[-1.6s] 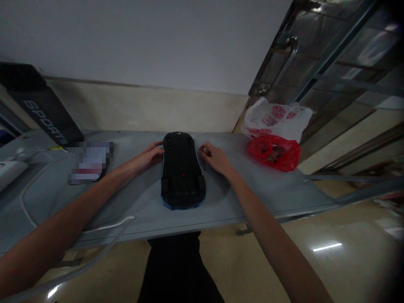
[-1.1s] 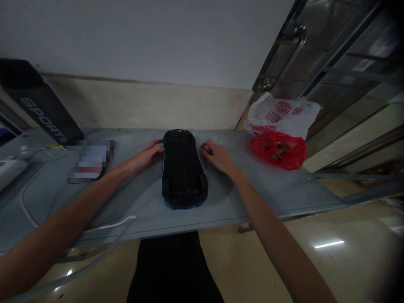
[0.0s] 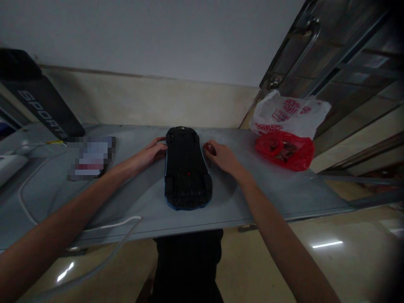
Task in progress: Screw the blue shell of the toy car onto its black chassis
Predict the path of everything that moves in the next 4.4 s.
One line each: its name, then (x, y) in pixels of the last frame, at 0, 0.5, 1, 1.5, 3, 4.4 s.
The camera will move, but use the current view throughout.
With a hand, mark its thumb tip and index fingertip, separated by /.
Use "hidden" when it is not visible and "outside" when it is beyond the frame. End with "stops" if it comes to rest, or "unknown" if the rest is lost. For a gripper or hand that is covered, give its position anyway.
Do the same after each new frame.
small red-handled screwdriver: (209, 148) (209, 149) (207, 150) (205, 146) (208, 134) (211, 137)
right hand: (206, 152)/(204, 150) (206, 152)/(204, 151) (205, 154)/(202, 150) (204, 149)/(201, 143) (204, 139)/(207, 127) (205, 142)/(207, 126)

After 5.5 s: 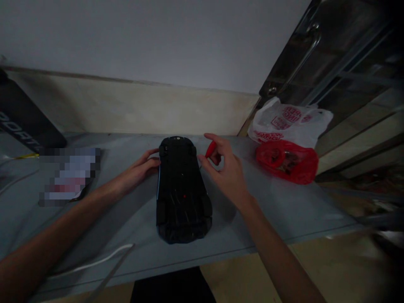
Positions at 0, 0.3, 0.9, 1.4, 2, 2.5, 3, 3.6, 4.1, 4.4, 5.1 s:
small red-handled screwdriver: (210, 151) (212, 151) (211, 151) (209, 151) (211, 152) (210, 152) (210, 152) (212, 153) (177, 152) (165, 155) (159, 151)
right hand: (203, 158)/(204, 137) (205, 157)/(206, 138) (205, 157)/(207, 136) (205, 159)/(204, 139) (203, 158)/(206, 138) (205, 159)/(205, 138) (206, 160)/(206, 136) (208, 162)/(206, 139) (174, 160)/(170, 145) (163, 162)/(155, 148) (156, 156)/(154, 153)

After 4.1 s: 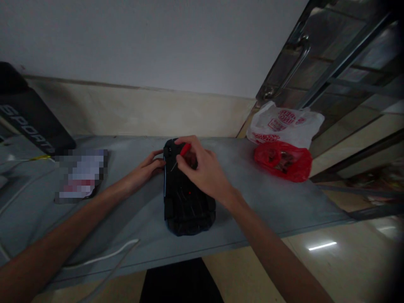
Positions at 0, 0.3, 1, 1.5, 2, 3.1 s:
small red-handled screwdriver: (183, 152) (172, 155) (166, 151) (169, 153) (165, 150) (165, 154)
right hand: (180, 160)/(177, 146) (170, 161)/(163, 148) (164, 156)/(161, 153) (165, 154)/(161, 152) (163, 152)/(160, 155) (162, 154)/(157, 154)

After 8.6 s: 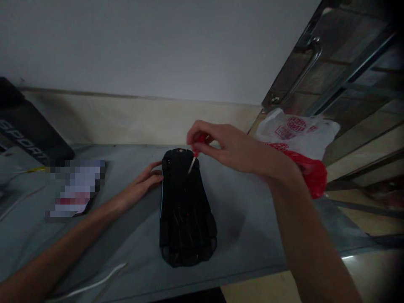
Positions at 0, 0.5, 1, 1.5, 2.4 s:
small red-handled screwdriver: (198, 149) (217, 181) (215, 185) (215, 185) hidden
toy car with black chassis and blue shell: (186, 206) (186, 206) (181, 208) (180, 207) (176, 212)
right hand: (200, 152)/(191, 151) (217, 179)/(210, 177) (189, 150)/(185, 150) (187, 139)/(182, 136) (191, 187)/(196, 172)

